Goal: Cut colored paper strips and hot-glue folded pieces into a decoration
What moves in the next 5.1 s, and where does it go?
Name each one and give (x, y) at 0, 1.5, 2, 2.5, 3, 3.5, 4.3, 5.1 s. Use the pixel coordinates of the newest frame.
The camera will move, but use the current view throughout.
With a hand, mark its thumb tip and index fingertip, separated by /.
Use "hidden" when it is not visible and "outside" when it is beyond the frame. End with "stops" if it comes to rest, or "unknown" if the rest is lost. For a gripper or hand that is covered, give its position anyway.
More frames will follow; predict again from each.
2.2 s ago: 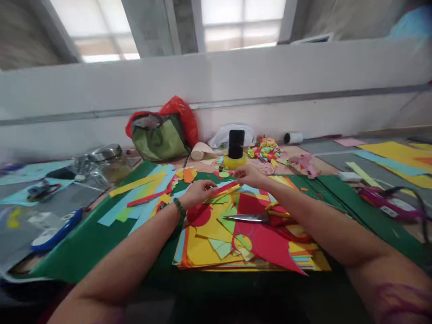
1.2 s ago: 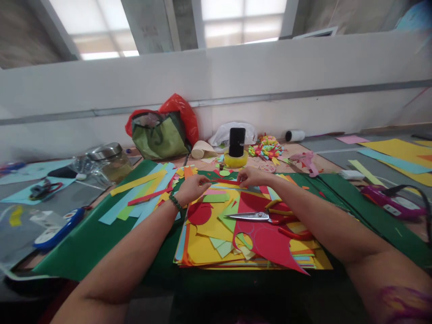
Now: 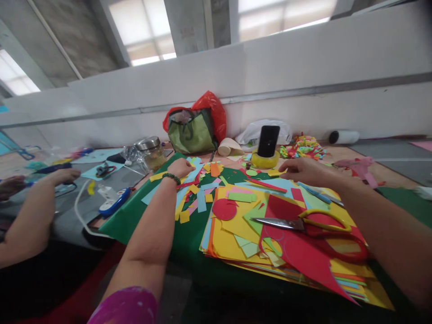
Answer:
light blue paper strip: hidden hidden hidden (177, 164) (159, 144) (163, 138) (253, 194) (252, 183)
narrow red paper strip: hidden (200, 174) (200, 174) (178, 163) (189, 186) stops
left hand: (195, 168)/(192, 170) (187, 174)/(190, 169) (186, 169)/(188, 167) (174, 148)/(173, 147) (155, 143)/(151, 142) (173, 136)/(175, 135) (247, 171)/(246, 168) (258, 177)/(253, 187)
right hand: (279, 176)/(280, 175) (271, 190)/(273, 190) (271, 189)/(271, 188) (270, 190)/(272, 189) (264, 186)/(275, 190) (270, 163)/(270, 163) (258, 195)/(253, 201) (250, 189)/(271, 197)

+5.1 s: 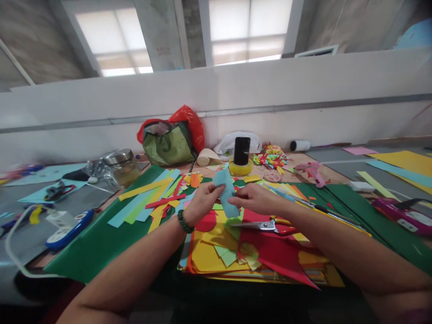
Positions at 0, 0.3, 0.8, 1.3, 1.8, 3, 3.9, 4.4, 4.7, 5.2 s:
red and yellow handled scissors: (275, 227) (275, 227) (275, 227) (275, 227) (275, 227) hidden (287, 220) (281, 220) (278, 220) (272, 220)
light blue paper strip: (227, 192) (233, 205) (233, 209) (230, 195) (213, 177) (213, 199) (213, 199) (215, 204) (214, 203) (220, 212)
left hand: (231, 185)/(229, 195) (241, 198)/(235, 206) (242, 200)/(235, 210) (234, 189)/(230, 199) (211, 171)/(206, 178) (228, 185)/(227, 191) (223, 176)/(226, 187) (223, 180)/(232, 191) (223, 181)/(232, 193) (233, 192)/(240, 208)
right hand: (226, 198)/(245, 203) (230, 187)/(236, 186) (234, 186)/(234, 191) (225, 201)/(222, 177) (225, 193)/(231, 199) unknown

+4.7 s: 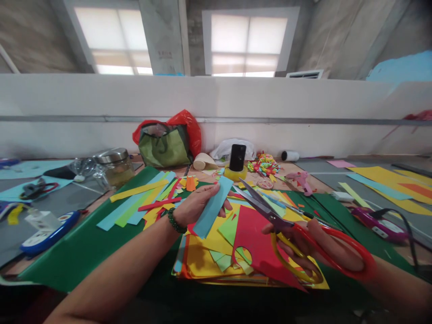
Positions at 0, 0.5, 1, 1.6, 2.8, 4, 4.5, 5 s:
red and yellow handled scissors: (275, 224) (270, 223) (270, 225) (262, 229) stops
light blue paper strip: (213, 207) (219, 216) (205, 193) (213, 207) (221, 200) (235, 192) stops
left hand: (224, 186)/(231, 197) (233, 197)/(238, 213) (216, 177)/(215, 184) (232, 200)/(227, 204) (225, 203)/(222, 211) (232, 201)/(227, 210) (234, 203)/(228, 212) (232, 201)/(226, 214)

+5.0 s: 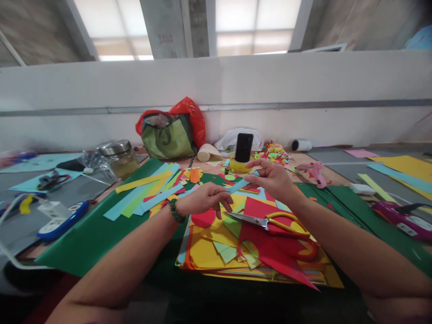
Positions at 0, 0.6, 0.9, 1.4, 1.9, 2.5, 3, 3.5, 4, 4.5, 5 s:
red and yellow handled scissors: (268, 224) (268, 224) (268, 224) (268, 224) (268, 224) (268, 224) (268, 224) (268, 224) (268, 224) (294, 215) (284, 219)
light blue paper strip: (240, 184) (236, 194) (236, 193) (238, 188) (234, 187) (234, 196) (234, 183) (213, 175) (208, 170) (202, 167) (210, 171)
left hand: (236, 194)/(229, 207) (241, 201)/(237, 210) (241, 204)/(233, 210) (233, 203)/(226, 209) (224, 203)/(217, 207) (239, 199)/(233, 209) (224, 184)/(217, 191) (236, 179)/(234, 190) (221, 173)/(220, 176) (218, 171)/(217, 173) (225, 175)/(222, 179)
right hand: (241, 178)/(246, 169) (232, 189)/(237, 181) (236, 187)/(241, 178) (245, 179)/(250, 172) (248, 175)/(252, 170) (239, 197)/(237, 194) (248, 177)/(254, 179) (235, 182)/(235, 186) (281, 227)/(272, 220) (294, 225)/(277, 202) (279, 238)/(264, 204)

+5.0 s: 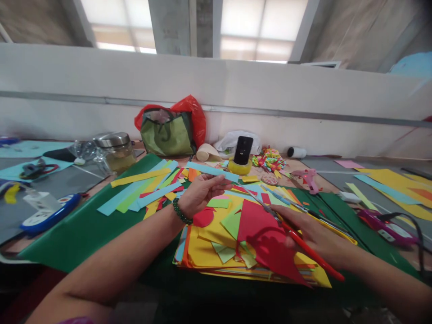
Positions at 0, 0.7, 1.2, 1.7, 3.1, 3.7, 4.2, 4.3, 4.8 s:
red and yellow handled scissors: (282, 221) (280, 223) (279, 198) (248, 182) (248, 185) (253, 189) (252, 183) (246, 186) (271, 193)
light blue paper strip: (213, 171) (217, 176) (218, 175) (222, 178) (220, 179) (227, 190) (229, 183) (219, 176) (209, 168)
left hand: (227, 175)/(225, 179) (234, 180)/(231, 185) (235, 183)/(231, 186) (240, 193)/(235, 196) (239, 191)/(236, 194) (214, 158)/(206, 168) (238, 186)/(233, 184) (243, 197)/(239, 193) (228, 179)/(225, 178)
right hand: (278, 239)/(263, 206) (269, 235)/(256, 204) (267, 208)/(264, 195) (235, 200)/(237, 184) (235, 202)/(236, 185) (241, 209)/(240, 191) (236, 202)/(240, 182) (234, 203)/(237, 182) (272, 204)/(255, 190)

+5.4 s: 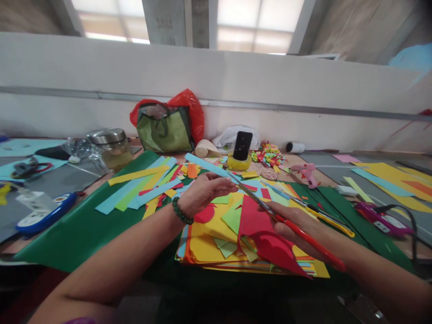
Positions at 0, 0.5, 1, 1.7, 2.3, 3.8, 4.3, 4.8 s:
red and yellow handled scissors: (273, 214) (272, 214) (274, 214) (273, 217) (276, 212) (273, 225) stops
light blue paper strip: (213, 168) (212, 168) (213, 171) (215, 172) (209, 169) (238, 186) (240, 186) (239, 183)
left hand: (236, 180)/(231, 182) (238, 181)/(234, 185) (237, 182)/(234, 184) (237, 184)/(234, 187) (234, 182)/(230, 184) (241, 184)/(237, 190) (244, 195)/(240, 196) (237, 186)/(235, 190)
right hand: (269, 227)/(253, 208) (269, 224)/(253, 211) (270, 223)/(255, 212) (266, 229)/(257, 216) (264, 221)/(263, 212) (244, 175)/(242, 171) (240, 177)/(237, 170) (240, 183)/(237, 166)

